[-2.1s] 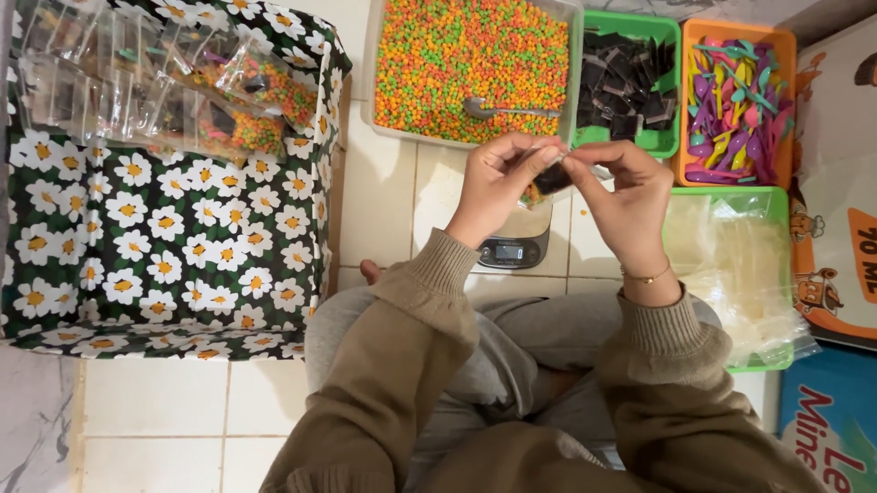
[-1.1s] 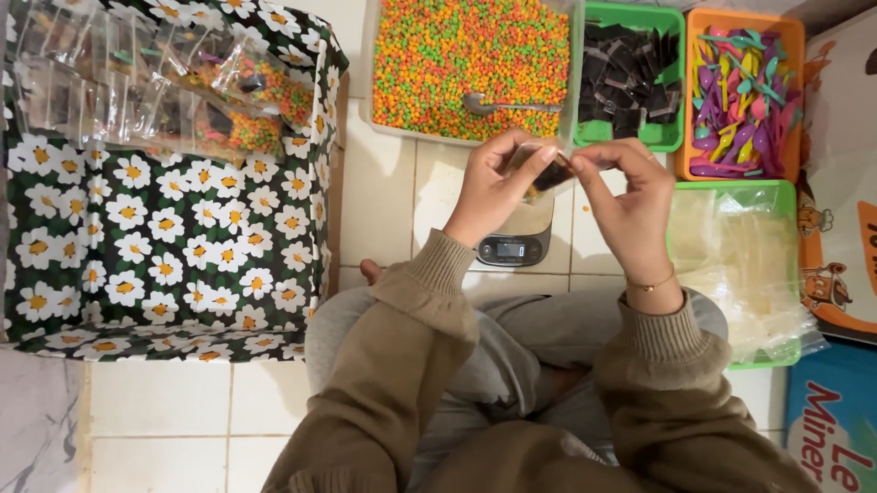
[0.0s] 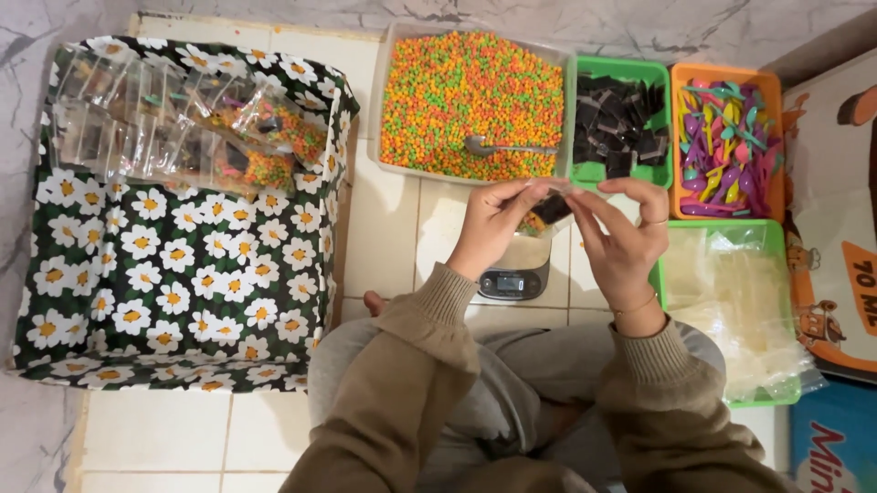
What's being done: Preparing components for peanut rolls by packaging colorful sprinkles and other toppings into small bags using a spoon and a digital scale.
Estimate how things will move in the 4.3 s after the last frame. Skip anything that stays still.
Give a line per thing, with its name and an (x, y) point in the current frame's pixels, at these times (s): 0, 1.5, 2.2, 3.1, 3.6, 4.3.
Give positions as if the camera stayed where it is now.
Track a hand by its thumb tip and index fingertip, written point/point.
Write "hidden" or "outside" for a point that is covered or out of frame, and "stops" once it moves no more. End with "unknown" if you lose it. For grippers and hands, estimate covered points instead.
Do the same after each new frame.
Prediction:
clear bag filled with sprinkles and a dark packet: (544, 211) (532, 218) (539, 217) (532, 204) (400, 130) (249, 129)
left hand: (543, 188)/(554, 183) (540, 189)/(546, 183) (547, 197)/(548, 186) (538, 189)/(542, 182) (389, 144)/(390, 136) (262, 139)/(253, 134)
right hand: (570, 193)/(576, 190) (545, 213)/(549, 202) (559, 199)/(561, 188) (545, 197)/(549, 193) (566, 255)/(573, 224) (555, 294)/(555, 273)

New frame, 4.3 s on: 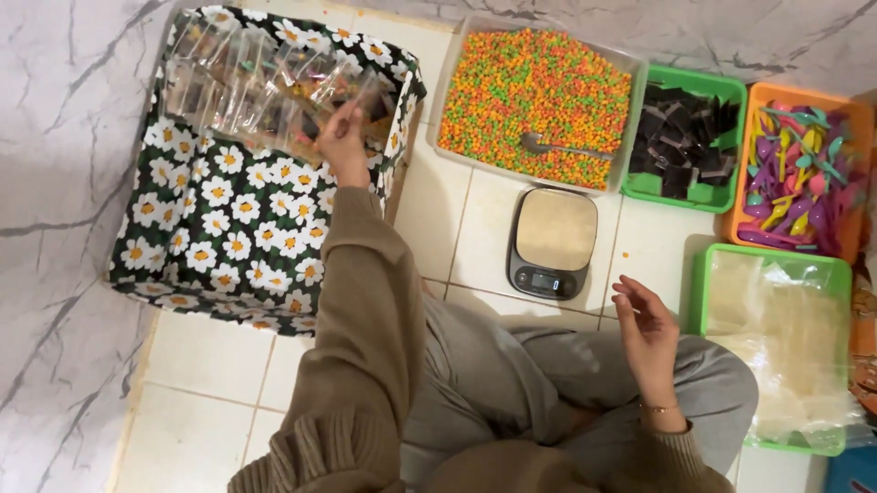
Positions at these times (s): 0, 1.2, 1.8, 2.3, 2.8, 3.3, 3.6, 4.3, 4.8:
clear bag filled with sprinkles and a dark packet: (352, 96) (386, 51) stops
small clear plastic bag: hidden hidden hidden hidden (800, 403) (862, 459) (852, 438) (783, 394) (783, 387)
left hand: (359, 107)/(352, 102) (470, 149)/(465, 154) (741, 379)/(731, 382) (767, 413)/(750, 416) (771, 414)/(757, 419) (868, 469)/outside (844, 441)/(848, 434) (782, 435)/(776, 417) (801, 442)/(794, 417)
right hand: (618, 298)/(623, 277) (818, 364)/(827, 360) (768, 370)/(810, 360) (756, 342)/(782, 346) (838, 379)/(828, 380) outside (841, 454)/(869, 441) (792, 427)/(797, 417) (785, 411)/(787, 400)

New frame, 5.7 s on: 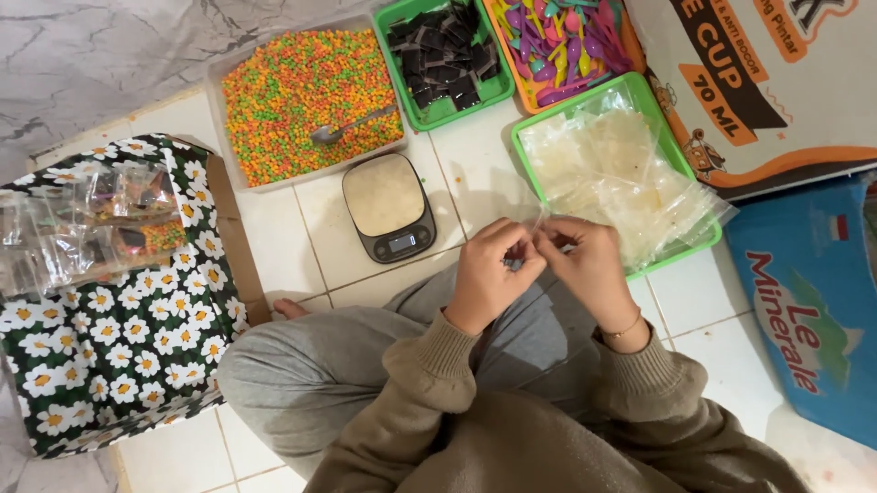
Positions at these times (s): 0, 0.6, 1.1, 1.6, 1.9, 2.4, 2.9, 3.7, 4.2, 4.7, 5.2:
small clear plastic bag: (522, 212) (530, 181) (505, 83) (498, 83) (502, 80) (524, 114) (531, 159) (460, 205) (398, 224) (323, 157) (262, 119)
pink plastic spoon: hidden hidden hidden (574, 39) (575, 47) (593, 48) (553, 156) (475, 209) (425, 220) (360, 164) (267, 123)
left hand: (532, 245)/(528, 255) (545, 208)/(554, 148) (531, 106)/(523, 44) (531, 105)/(508, 45) (541, 103)/(494, 49) (562, 132)/(516, 72) (567, 173)/(535, 124) (507, 210)/(472, 176) (468, 231)/(408, 187) (401, 186)/(339, 122) (300, 127)/(240, 98)
right hand: (539, 236)/(537, 230) (555, 190)/(540, 173) (587, 33)/(590, 31) (579, 36)/(585, 33) (579, 57)/(580, 56) (567, 72)/(587, 47) (539, 164)/(546, 150) (483, 217)/(470, 207) (446, 220)/(437, 214) (379, 165)/(374, 155) (398, 107)/(386, 98)

